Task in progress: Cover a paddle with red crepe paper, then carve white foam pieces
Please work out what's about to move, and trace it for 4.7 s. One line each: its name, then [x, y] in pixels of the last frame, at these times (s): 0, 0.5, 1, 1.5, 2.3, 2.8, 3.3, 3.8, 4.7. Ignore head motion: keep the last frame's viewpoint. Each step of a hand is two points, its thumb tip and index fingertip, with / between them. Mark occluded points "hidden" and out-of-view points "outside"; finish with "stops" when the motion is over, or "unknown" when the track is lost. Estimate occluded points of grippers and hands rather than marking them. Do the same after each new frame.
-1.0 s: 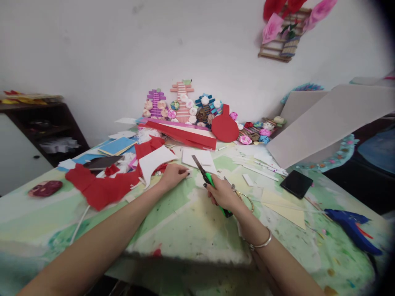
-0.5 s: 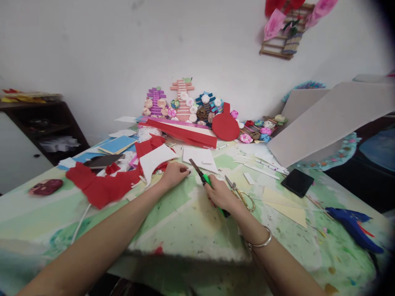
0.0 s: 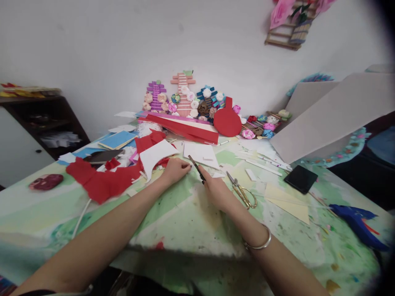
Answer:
green and black utility knife: [202, 177] [202, 177] [200, 178] [199, 177] [199, 179] [199, 179] [198, 178] [199, 181] [207, 186]
right hand: [206, 183]/[200, 166] [205, 183]/[200, 166] [204, 183]/[199, 166] [204, 184]/[198, 166] [204, 185]/[198, 168] [206, 187]/[198, 168] [206, 186]/[197, 167] [206, 189]/[197, 170] [212, 192]/[203, 177]

